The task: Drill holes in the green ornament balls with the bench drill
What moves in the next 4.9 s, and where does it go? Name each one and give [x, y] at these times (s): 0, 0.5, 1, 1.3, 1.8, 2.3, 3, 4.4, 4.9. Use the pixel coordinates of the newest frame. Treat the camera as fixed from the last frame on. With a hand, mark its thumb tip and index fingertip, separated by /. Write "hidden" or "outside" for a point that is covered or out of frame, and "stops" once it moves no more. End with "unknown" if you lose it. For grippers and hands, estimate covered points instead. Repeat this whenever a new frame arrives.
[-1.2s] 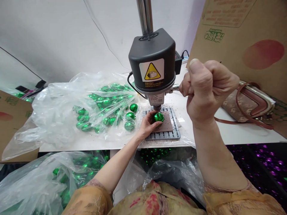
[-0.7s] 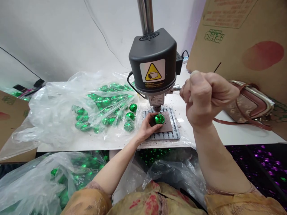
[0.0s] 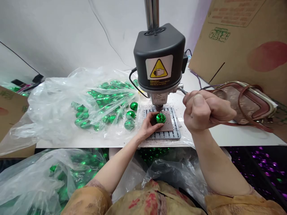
green ornament ball: [161, 118] [160, 119] [159, 141] hidden hidden hidden hidden hidden hidden
green ornament ball: [134, 106] [134, 106] [134, 106] [134, 106] [135, 103] [155, 118] [160, 119] [159, 119] [156, 160]
left hand: [164, 124]/[158, 114] [163, 124]/[158, 114] [163, 145]/[160, 137] [157, 159]/[161, 154] [138, 107]/[138, 99] [158, 123]/[154, 114] [164, 123]/[159, 112] [163, 123]/[157, 114] [150, 138]/[149, 130]
right hand: [194, 99]/[204, 115] [188, 107]/[199, 121] [202, 46]/[206, 80] [204, 49]/[202, 84] [202, 51]/[203, 85] [204, 51]/[207, 87] [203, 67]/[206, 97] [199, 61]/[201, 93] [202, 52]/[205, 85]

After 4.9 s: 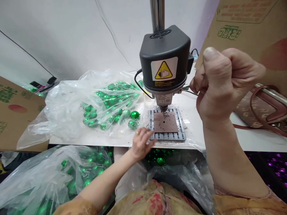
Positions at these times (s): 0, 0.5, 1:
green ornament ball: [135, 115] [147, 113] [162, 118]
left hand: [154, 138]/[153, 130] [149, 118]/[148, 110] [165, 124]/[162, 113]

